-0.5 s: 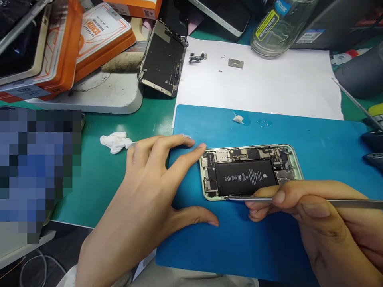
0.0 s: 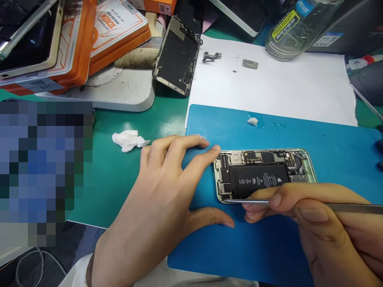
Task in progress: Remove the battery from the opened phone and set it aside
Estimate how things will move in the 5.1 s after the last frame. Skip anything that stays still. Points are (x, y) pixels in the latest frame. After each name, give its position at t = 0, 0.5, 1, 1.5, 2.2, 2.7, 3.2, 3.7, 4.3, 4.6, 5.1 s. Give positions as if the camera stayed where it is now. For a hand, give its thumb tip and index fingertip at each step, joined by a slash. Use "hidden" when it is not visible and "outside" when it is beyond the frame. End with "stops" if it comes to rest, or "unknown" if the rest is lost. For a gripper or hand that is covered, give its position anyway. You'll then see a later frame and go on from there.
metal tweezers: (311, 206) (318, 175) (327, 140) (326, 148) outside outside outside outside hidden hidden hidden
crumpled white tissue: (129, 140) (129, 140) (129, 140) (129, 140) (129, 140) (129, 140) (129, 140) (132, 139) (137, 137) (140, 137) (121, 177)
tiny white wad: (253, 121) (253, 121) (253, 121) (253, 121) (253, 121) (253, 121) (231, 111) (200, 96) (170, 112) stops
left hand: (228, 211)/(216, 149) (230, 206)/(215, 150) (232, 204)/(214, 149) (235, 202)/(216, 148) (236, 214)/(231, 148) (325, 240)/(330, 241) (275, 124)/(262, 123) (205, 94)/(199, 98) (158, 103)/(167, 98) (117, 94)/(141, 132) (142, 150)/(144, 154)

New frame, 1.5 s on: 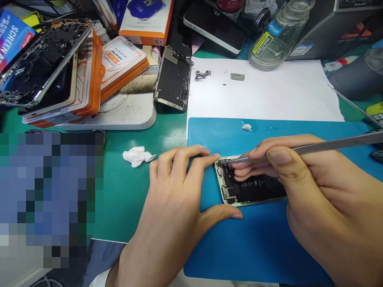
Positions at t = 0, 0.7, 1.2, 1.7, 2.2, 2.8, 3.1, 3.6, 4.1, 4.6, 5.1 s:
metal tweezers: (308, 149) outside outside outside outside outside hidden hidden hidden hidden outside
crumpled white tissue: (138, 156) (138, 156) (138, 156) (138, 156) (141, 154) (145, 152) (147, 151) (138, 187) hidden (113, 224) (116, 180)
tiny white wad: (247, 127) (247, 127) (247, 127) (224, 121) (196, 113) (171, 127) stops
left hand: (240, 204)/(216, 156) (240, 215)/(227, 156) (314, 230)/(319, 230) (265, 130)/(255, 129) (200, 113)/(196, 116) (162, 122)/(168, 117) (131, 125)/(149, 149) (151, 165)/(153, 168) unknown
right hand: (277, 147)/(252, 163) outside/(340, 175) unknown

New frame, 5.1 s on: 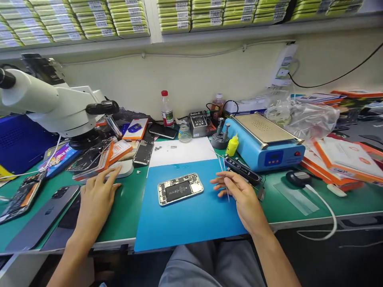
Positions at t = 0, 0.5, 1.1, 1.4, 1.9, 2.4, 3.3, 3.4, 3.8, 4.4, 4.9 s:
opened light green phone with black battery: (180, 189) (182, 189) (182, 196) (166, 178) (169, 185) (164, 185) (170, 188) (170, 189) (171, 190) stops
metal tweezers: (224, 176) (236, 178) (262, 189) (236, 186) (204, 193) stops
yellow squeeze bottle: (232, 146) (232, 146) (232, 146) (232, 146) (232, 146) (231, 144) (204, 190) (204, 190) (206, 182) (191, 174) (198, 171)
left hand: (118, 183)/(120, 167) (179, 198)/(175, 174) (183, 194)/(180, 191) (174, 178)/(170, 169) (174, 191)/(170, 172) (149, 176)/(169, 170) (154, 181)/(177, 177) (156, 182)/(178, 178) stops
right hand: (226, 175)/(218, 176) (225, 176)/(219, 174) (231, 176)/(225, 172) (220, 180)/(217, 175) (236, 167)/(234, 159) (228, 143)/(235, 140) (198, 194)/(197, 179) (200, 193)/(198, 177) (205, 188)/(198, 169) (197, 175)/(189, 171) (198, 174)/(193, 165)

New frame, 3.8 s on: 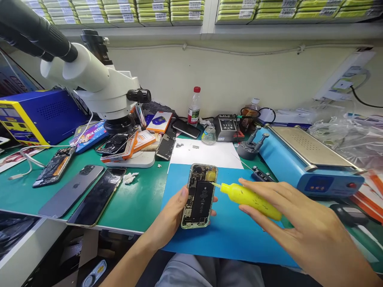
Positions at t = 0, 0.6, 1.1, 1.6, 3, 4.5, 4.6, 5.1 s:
metal tweezers: (264, 220) (264, 220) (264, 220) (264, 220) (252, 185) (245, 183) (245, 176) (220, 168)
yellow squeeze bottle: (250, 200) (242, 190) (248, 187) (299, 173) (267, 157) stops
left hand: (188, 184)/(210, 187) (189, 186)/(210, 187) (189, 185)/(210, 187) (186, 182)/(204, 183) (184, 180)/(203, 179) (190, 185)/(197, 173) (191, 185)/(199, 173) (191, 186)/(200, 174)
right hand: (251, 208)/(242, 183) (258, 195)/(238, 185) (249, 191)/(239, 178) (306, 167)/(290, 162) (253, 172)/(249, 168) (223, 172)/(224, 179) (220, 166)/(223, 175) (220, 156)/(222, 165)

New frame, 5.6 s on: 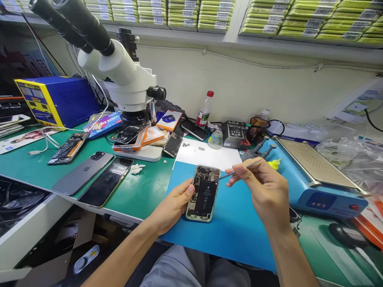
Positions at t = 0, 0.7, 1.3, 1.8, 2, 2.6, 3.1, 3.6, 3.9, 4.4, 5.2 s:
metal tweezers: (238, 171) (236, 169) (223, 186) (234, 162) (232, 161) (241, 171) (236, 172) (238, 174) (235, 174) (237, 171) (237, 167)
right hand: (236, 166)/(234, 172) (234, 163)/(234, 169) (225, 194)/(223, 193) (234, 155)/(237, 165) (232, 152)/(234, 161) (244, 163)/(242, 168) (241, 159)/(237, 166) (241, 161)/(237, 169) (239, 163)/(234, 169) (246, 162)/(233, 167) (258, 170)/(250, 171)

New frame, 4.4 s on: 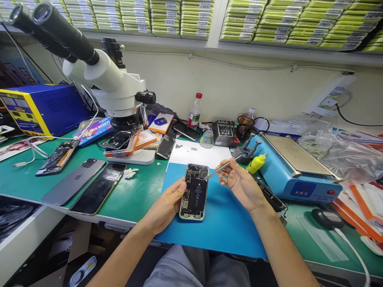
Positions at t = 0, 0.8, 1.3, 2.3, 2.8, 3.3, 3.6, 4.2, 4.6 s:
metal tweezers: (223, 167) (223, 164) (223, 162) (221, 164) (227, 161) (231, 152) (226, 164) (225, 165) (223, 161)
yellow squeeze bottle: (256, 164) (256, 164) (243, 171) (217, 187) (207, 171) (206, 170) (227, 178) (271, 166) (254, 162)
right hand: (232, 158)/(222, 164) (244, 165)/(238, 167) unknown

